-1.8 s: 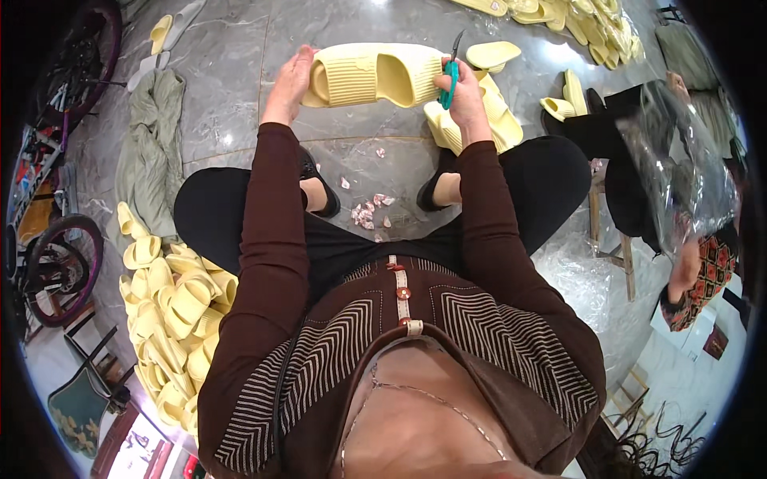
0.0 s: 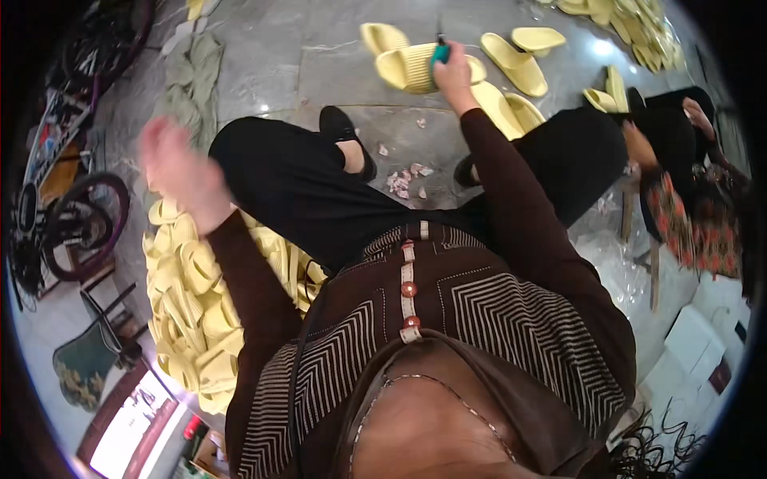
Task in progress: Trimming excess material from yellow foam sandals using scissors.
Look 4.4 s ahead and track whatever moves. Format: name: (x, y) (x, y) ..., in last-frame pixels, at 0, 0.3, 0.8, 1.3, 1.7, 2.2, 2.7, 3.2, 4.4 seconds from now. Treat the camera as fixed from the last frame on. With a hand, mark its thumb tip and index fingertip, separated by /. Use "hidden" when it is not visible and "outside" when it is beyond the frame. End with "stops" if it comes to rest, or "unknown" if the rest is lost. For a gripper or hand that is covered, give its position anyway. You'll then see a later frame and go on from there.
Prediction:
teal-handled scissors: (441, 47) (425, 81) (432, 121) (421, 135) (422, 132) (454, 98) (458, 113) (511, 40) (523, 34)
yellow foam sandal: (421, 68) (416, 99) (419, 132) (416, 144) (418, 145) (428, 135) (414, 70) (474, 42) (454, 41)
yellow foam sandal: (385, 41) (377, 90) (377, 90) (377, 90) (377, 90) (377, 90) (377, 90) (381, 100) (379, 24)
left hand: (179, 129)/(167, 122) (386, 87)/(388, 92) (387, 125)/(394, 126) (393, 136)/(392, 136) (394, 140)/(395, 139) (401, 136)/(401, 131) (399, 97)/(408, 84) (404, 133)/(403, 134) (327, 33)/(331, 32)
right hand: (438, 54)/(447, 43) (420, 86)/(431, 74) (423, 127)/(425, 120) (412, 126)/(405, 135) (416, 120)/(408, 131) (441, 94)/(443, 98) (446, 105)/(458, 105) (509, 42)/(519, 38) (508, 39)/(512, 22)

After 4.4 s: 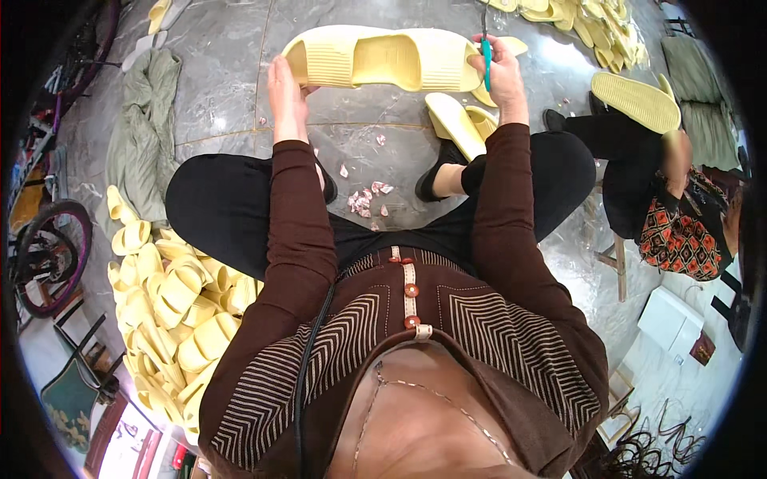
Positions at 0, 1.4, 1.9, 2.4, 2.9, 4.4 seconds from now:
teal-handled scissors: (485, 50) (446, 113) (396, 101) (484, 94) (473, 86) (396, 107)
yellow foam sandal: hidden hidden (483, 87) (450, 97) (434, 83) (335, 121)
yellow foam sandal: hidden hidden hidden (481, 77) (475, 71) (359, 95)
left hand: (282, 56)/(286, 53) (117, 378)/(107, 360) (92, 172)/(83, 164) (255, 37)/(255, 28) (303, 40)/(301, 32) (342, 93)/(337, 90)
right hand: (470, 56)/(475, 37) (447, 115)/(449, 115) (407, 108)/(407, 100) (478, 89)/(486, 90) (463, 83)/(471, 84) (397, 117)/(394, 98)

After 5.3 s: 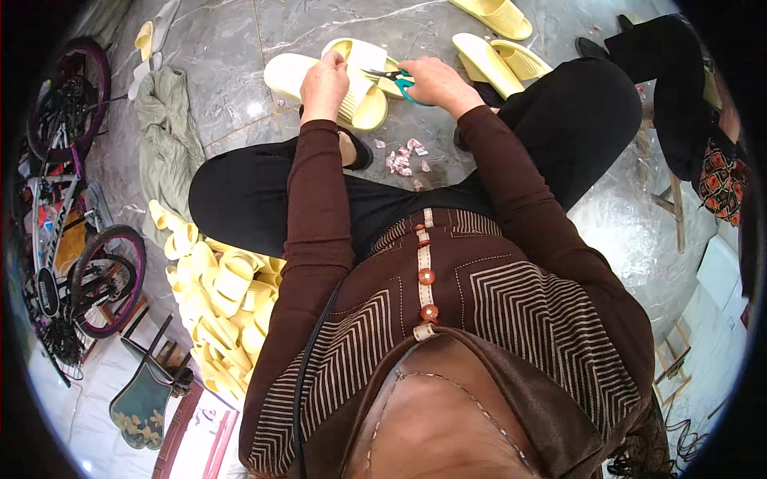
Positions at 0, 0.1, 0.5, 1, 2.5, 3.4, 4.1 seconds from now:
teal-handled scissors: (395, 78) (394, 77) (393, 71) (427, 40) outside outside (514, 46)
yellow foam sandal: (336, 92) (335, 91) (337, 92) (328, 51) outside hidden hidden
yellow foam sandal: (366, 62) (366, 62) (366, 62) (366, 62) (278, 1) hidden hidden
yellow foam sandal: (521, 60) (521, 60) (521, 60) (521, 60) (521, 60) (521, 60) (542, 64)
left hand: (344, 64)/(341, 62) (345, 65)/(342, 62) (353, 67)/(350, 63) (290, 43)/(286, 40) outside (155, 289)/(147, 292) (131, 250)/(127, 236)
right hand: (409, 84)/(402, 68) (408, 84)/(403, 68) (405, 77)/(405, 63) (411, 36)/(410, 38) outside outside (516, 57)/(526, 60)

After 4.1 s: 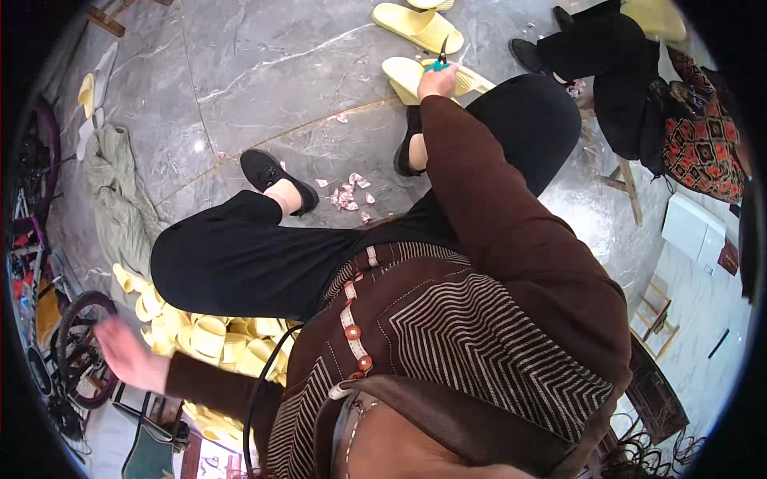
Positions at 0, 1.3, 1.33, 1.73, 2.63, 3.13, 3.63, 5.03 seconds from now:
teal-handled scissors: (440, 61) (396, 37) (386, 36) (366, 48) (336, 109) (316, 125) (333, 92) (353, 62)
yellow foam sandal: (407, 78) (348, 39) (333, 40) (296, 56) (304, 114) (309, 98) (294, 106) (345, 109)
yellow foam sandal: (469, 79) (349, 71) (347, 71) (281, 115) (308, 145) stops
left hand: (105, 329)/(99, 316) (264, 74)/(257, 64) (268, 77)/(258, 65) (283, 86)/(270, 61) (280, 112)/(279, 113) (284, 112)/(291, 111) (259, 103)/(266, 100) (341, 85)/(338, 84)
right hand: (442, 73)/(453, 74) (388, 33)/(398, 28) (377, 34)/(386, 27) (348, 36)/(351, 33) (327, 117)/(325, 111) (314, 131)/(305, 130) (317, 97)/(313, 92) (350, 68)/(352, 51)

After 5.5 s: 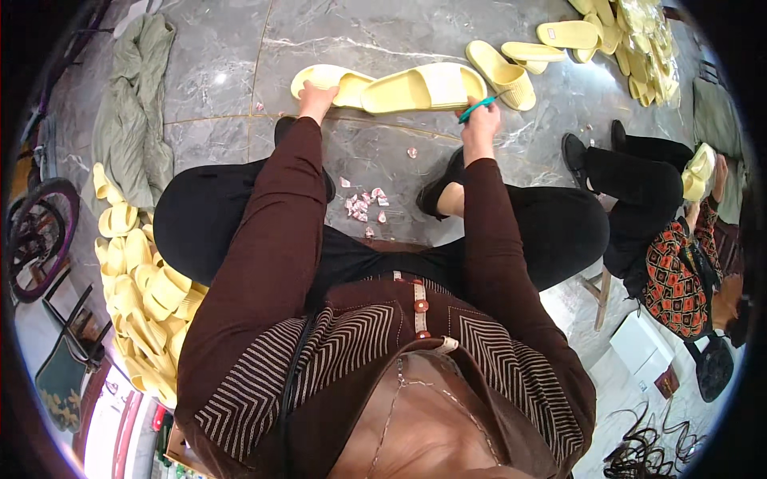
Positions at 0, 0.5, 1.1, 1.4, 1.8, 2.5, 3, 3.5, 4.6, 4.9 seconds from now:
teal-handled scissors: (482, 105) (479, 111) (504, 98) (493, 103) (489, 91) (531, 90) (459, 85) (402, 134) (405, 157) (399, 147)
yellow foam sandal: (424, 89) (443, 78) (453, 64) (456, 72) (223, 81) (129, 308) hidden hidden hidden hidden
yellow foam sandal: (336, 86) (385, 73) (406, 78) (411, 83) (186, 59) (147, 328) hidden hidden hidden hidden
yellow foam sandal: (501, 74) (501, 74) (501, 74) (501, 74) (501, 74) (508, 60) (424, 48) (371, 131) (362, 161) (361, 161)
yellow foam sandal: (532, 54) (532, 54) (532, 54) (532, 54) (532, 54) (532, 54) (485, 60) (417, 121) stops
left hand: (336, 87)/(312, 82) (363, 68)/(356, 67) (337, 28)/(352, 29) (366, 47)/(362, 36) (164, 38)/(175, 21) (160, 363)/(151, 369) (87, 239)/(88, 224) (378, 113)/(371, 110) (373, 151)/(372, 133) (373, 152)/(373, 139)
right hand: (471, 96)/(478, 94) (475, 99)/(481, 94) (490, 87)/(497, 78) (480, 92)/(485, 84) (487, 90)/(488, 93) (508, 82)/(507, 79) (451, 90)/(455, 87) (400, 137)/(403, 134) (397, 168)/(403, 148) (395, 152)/(396, 136)

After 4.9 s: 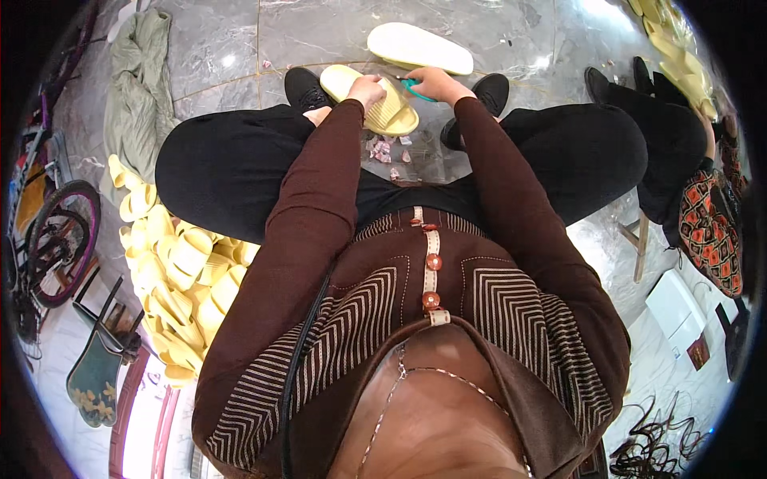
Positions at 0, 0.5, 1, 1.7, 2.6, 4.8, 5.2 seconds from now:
teal-handled scissors: (410, 85) (479, 13) (522, 11) (604, 11) outside (441, 51) (409, 77)
yellow foam sandal: (370, 101) (375, 5) outside outside hidden hidden hidden
yellow foam sandal: (419, 49) (419, 49) (419, 49) outside outside hidden hidden
left hand: (384, 94)/(382, 83) (349, 6)/(356, 2) (348, 34)/(348, 41) outside outside (105, 272)/(111, 255) unknown
right hand: (405, 90)/(405, 75) (461, 10)/(470, 3) (510, 11)/(535, 8) (589, 1)/(609, 6) outside (449, 59)/(447, 57) (407, 86)/(415, 85)

